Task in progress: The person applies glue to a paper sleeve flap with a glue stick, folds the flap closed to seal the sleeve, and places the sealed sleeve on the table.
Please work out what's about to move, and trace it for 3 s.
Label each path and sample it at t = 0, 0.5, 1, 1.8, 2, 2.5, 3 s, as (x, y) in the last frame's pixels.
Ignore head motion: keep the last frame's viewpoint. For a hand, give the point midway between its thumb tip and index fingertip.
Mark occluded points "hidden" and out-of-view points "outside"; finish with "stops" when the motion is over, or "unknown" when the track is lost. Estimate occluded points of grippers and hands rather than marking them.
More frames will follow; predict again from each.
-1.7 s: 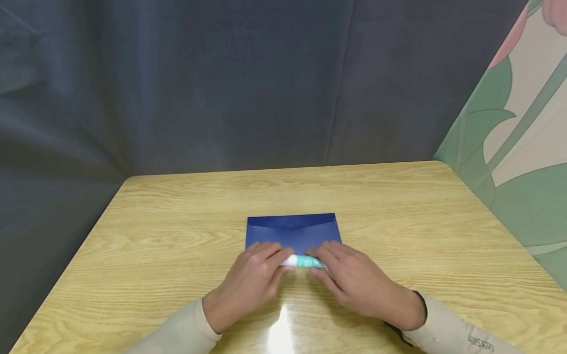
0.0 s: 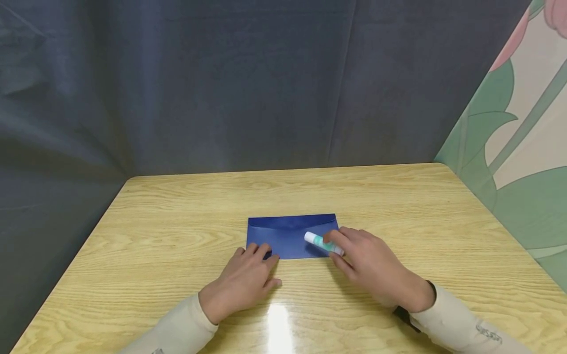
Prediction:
white and teal glue stick: (323, 244) (343, 225) (352, 228) (348, 230) stops
right hand: (334, 249) (353, 232) (360, 232) (353, 242) stops

